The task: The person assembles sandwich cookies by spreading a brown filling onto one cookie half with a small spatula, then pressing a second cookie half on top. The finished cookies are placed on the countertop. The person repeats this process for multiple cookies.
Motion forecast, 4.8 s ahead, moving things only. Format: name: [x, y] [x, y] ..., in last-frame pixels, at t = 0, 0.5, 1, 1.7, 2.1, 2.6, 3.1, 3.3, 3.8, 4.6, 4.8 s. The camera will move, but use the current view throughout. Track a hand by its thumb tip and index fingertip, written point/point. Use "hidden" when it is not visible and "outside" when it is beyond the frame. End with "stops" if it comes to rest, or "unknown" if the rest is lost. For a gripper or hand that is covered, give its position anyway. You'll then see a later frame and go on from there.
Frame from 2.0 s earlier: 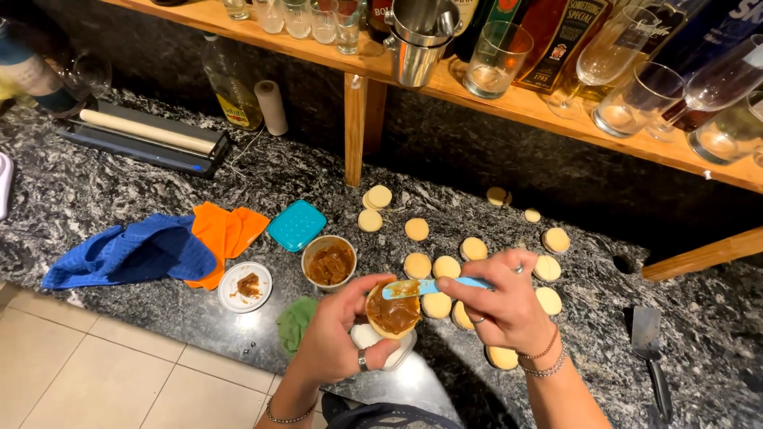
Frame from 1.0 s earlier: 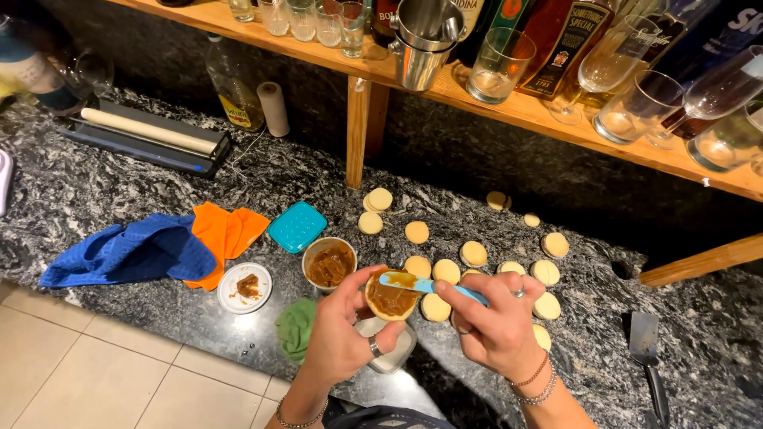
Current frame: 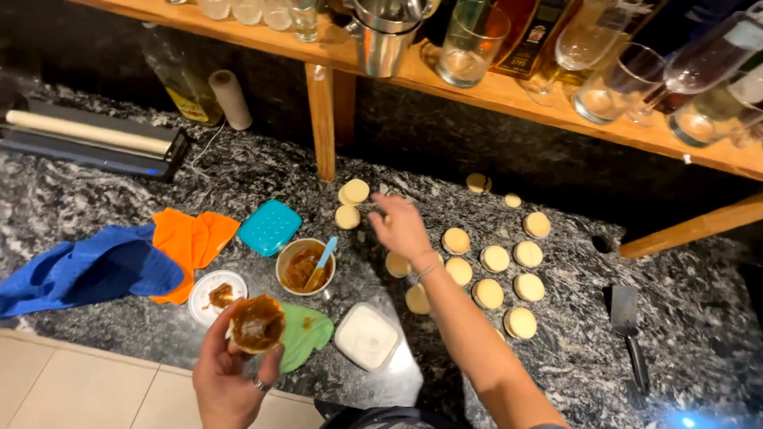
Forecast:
round cookie half spread with brown filling: [256, 325] [323, 283] [346, 277] [369, 261] [380, 260] [385, 267] [388, 269] [387, 269] [402, 262] [417, 304] [407, 318]
plain round cookie half: [399, 221] [402, 211] [426, 215] [393, 262] [395, 260] [400, 268] [402, 268] [401, 268] [406, 259] [413, 311] [404, 318]
left hand: [280, 351]/[237, 304] [345, 309]/[306, 262] [364, 304]/[333, 255] [377, 300]/[363, 243] [394, 304]/[368, 249] [373, 338]/[373, 261] [382, 344]/[375, 263] [381, 344]/[375, 263] [357, 309]/[385, 264] [384, 377]/[361, 303] [390, 374]/[361, 299]
right hand: [372, 213]/[372, 194] [407, 223]/[401, 204] [433, 215]/[422, 204] [387, 287]/[395, 250] [396, 284]/[400, 251] [420, 304]/[403, 253] [417, 306]/[404, 255] [417, 304]/[403, 253] [400, 272]/[410, 247] [410, 309]/[416, 286] [403, 313]/[404, 291]

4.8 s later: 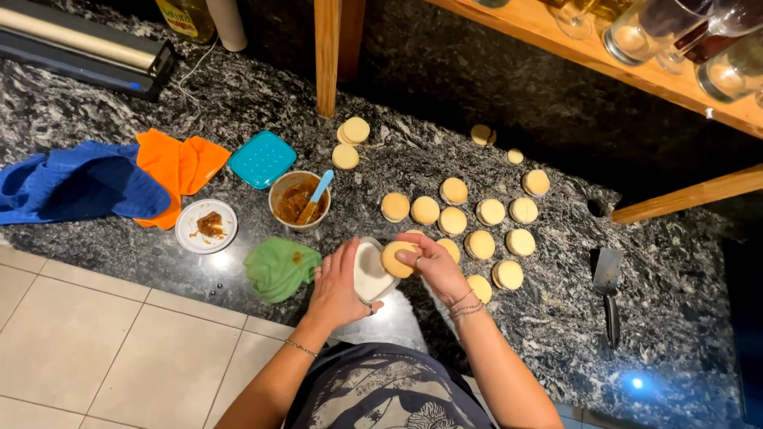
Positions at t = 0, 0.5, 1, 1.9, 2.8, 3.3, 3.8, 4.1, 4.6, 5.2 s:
round cookie half spread with brown filling: [401, 260] [399, 259] [330, 253] [297, 247] [297, 256] [292, 252] [293, 247] [290, 249] [278, 257] [298, 264]
plain round cookie half: [398, 259] [408, 263] [331, 258] [297, 254] [293, 261] [293, 259] [296, 255] [292, 255] [265, 262] [282, 262]
small light blue spatula: [316, 194] [316, 194] [316, 194] [306, 192] [340, 194] [301, 213] [309, 218] [318, 215] [322, 232] [332, 238]
left hand: [379, 312]/[355, 238] [409, 294]/[390, 255] [332, 270]/[322, 244] [301, 259]/[297, 244] [291, 267]/[290, 243] [300, 267]/[293, 249] [299, 260]/[291, 244] [296, 261]/[287, 246] [253, 266]/[270, 229] [269, 264]/[295, 241]
right hand: [397, 254]/[399, 234] [418, 261]/[407, 240] [342, 197]/[332, 176] [317, 190]/[316, 195] [358, 193]/[351, 191] [309, 213]/[314, 217] [325, 211]/[316, 214] [330, 212]/[323, 210] [351, 233]/[336, 226] [360, 237]/[346, 232]

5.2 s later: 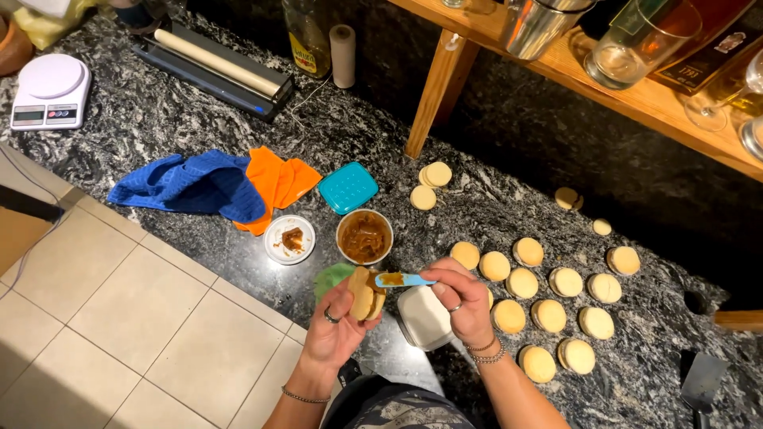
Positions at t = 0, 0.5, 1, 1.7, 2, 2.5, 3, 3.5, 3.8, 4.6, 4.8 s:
round cookie half spread with brown filling: [373, 298] [387, 295] [392, 286] [390, 267] [406, 272] [408, 261] [419, 279] [401, 266] [412, 279] [411, 269] [412, 266]
plain round cookie half: [359, 293] [373, 291] [379, 280] [394, 279] [411, 280] [414, 270] [413, 271] [397, 272] [401, 281] [406, 269] [407, 266]
small light blue spatula: [409, 280] [421, 266] [424, 278] [465, 269] [449, 285] [430, 289] [454, 270] [463, 270] [445, 264] [436, 277] [437, 287]
left hand: [348, 293]/[373, 274] [365, 289]/[379, 274] [370, 280]/[384, 265] [396, 292]/[375, 261] [410, 286]/[400, 273] [407, 282]/[400, 262] [410, 293]/[398, 271] [398, 279]/[384, 246] [400, 282]/[397, 255] [406, 273]/[405, 247] [406, 270]/[401, 247]
right hand: [437, 285]/[423, 276] [457, 274]/[442, 265] [468, 303]/[452, 287] [493, 297]/[486, 279] [476, 311]/[467, 296] [469, 334]/[459, 309] [483, 295]/[473, 279] [492, 292]/[481, 277] [478, 279]/[465, 268] [471, 323]/[465, 298] [473, 336]/[466, 308]

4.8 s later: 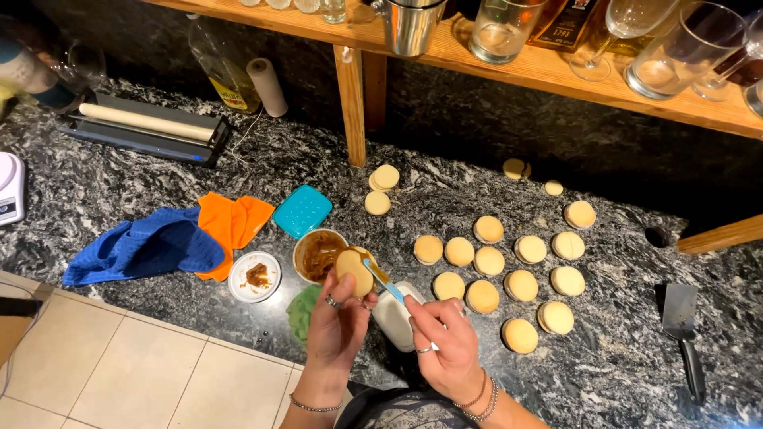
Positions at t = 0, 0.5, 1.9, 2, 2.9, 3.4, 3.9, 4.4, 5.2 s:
round cookie half spread with brown filling: [358, 273] [377, 298] [381, 289] [378, 287] [339, 305] [437, 296] [433, 302] [410, 300] [407, 312]
plain round cookie half: [353, 274] [364, 296] [365, 290] [364, 288] [337, 310] [433, 299] [429, 306] [408, 305] [407, 317]
small light blue spatula: [389, 286] [412, 294] [400, 271] [403, 275] [341, 248] stops
left hand: [350, 278]/[346, 257] [357, 301]/[370, 262] [361, 292]/[369, 259] [361, 289]/[368, 261] [345, 313]/[301, 277] [408, 352]/[361, 270] [411, 349]/[379, 277] [420, 355]/[382, 283] [418, 353]/[379, 283]
right hand: [422, 326]/[409, 301] [447, 315]/[431, 300] [435, 288]/[418, 273] [439, 294]/[424, 283] [341, 244]/[341, 223] [423, 295]/[429, 266] [426, 315]/[430, 268] [409, 314]/[408, 271] [397, 327]/[405, 279]

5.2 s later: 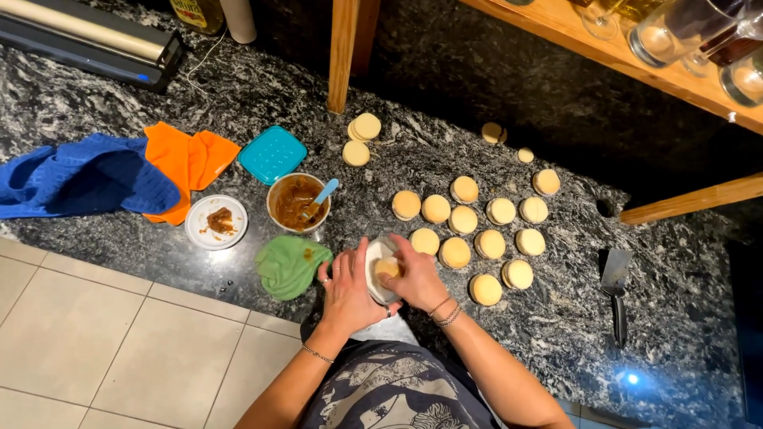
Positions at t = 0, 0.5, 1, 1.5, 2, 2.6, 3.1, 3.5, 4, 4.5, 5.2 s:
round cookie half spread with brown filling: [386, 268] [383, 264] [376, 263] [382, 264] [389, 265] [377, 261] [378, 262] [391, 259] [411, 250] [444, 197] [446, 163]
plain round cookie half: [386, 273] [383, 267] [375, 268] [382, 269] [388, 271] [375, 265] [376, 267] [391, 265] [419, 253] [446, 200] [446, 160]
left hand: [396, 308]/[363, 238] [396, 308]/[361, 240] [399, 308]/[360, 242] [397, 303]/[357, 244] [396, 304]/[353, 245] [396, 303]/[356, 246] [395, 304]/[355, 245] [396, 303]/[355, 245] [395, 305]/[349, 245] [359, 282]/[328, 247] [271, 274]/[272, 269]
right hand: [377, 283]/[386, 236] [383, 277]/[388, 233] [370, 275]/[378, 233] [382, 277]/[386, 231] [387, 277]/[394, 232] [376, 276]/[378, 222] [379, 276]/[379, 226] [398, 271]/[405, 223] [422, 260]/[416, 221] [452, 201]/[465, 170] [425, 181]/[423, 168]

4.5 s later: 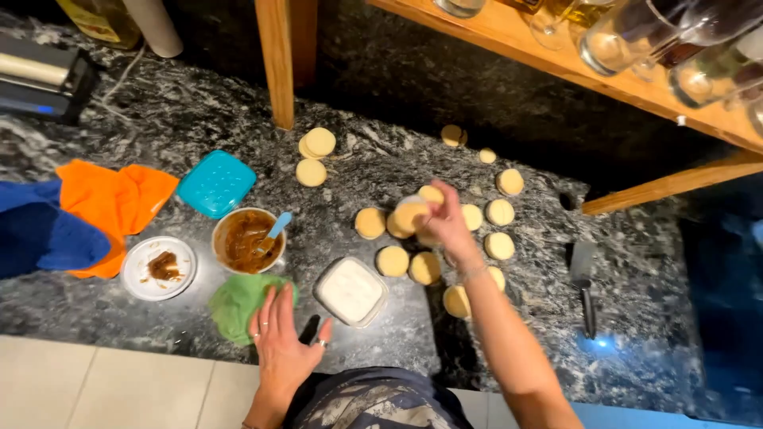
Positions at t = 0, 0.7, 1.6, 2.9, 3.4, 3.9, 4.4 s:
round cookie half spread with brown filling: [410, 213] [409, 174] stops
plain round cookie half: [412, 217] [409, 170] stops
green cloth: [247, 306] [250, 309] [289, 350] [270, 314] [239, 307] [271, 313] [271, 313]
left hand: [327, 319]/[289, 288] [227, 327]/[228, 319] [250, 357]/[255, 352] [293, 312]/[267, 303] [239, 311]/[233, 298] [290, 275]/[214, 238] [289, 272]/[238, 212]
right hand: [418, 219]/[429, 183] [387, 204]/[384, 189] [257, 336]/[269, 347] [276, 316]/[268, 306] [299, 348]/[302, 344] [288, 234]/[283, 228] [313, 231]/[307, 229]

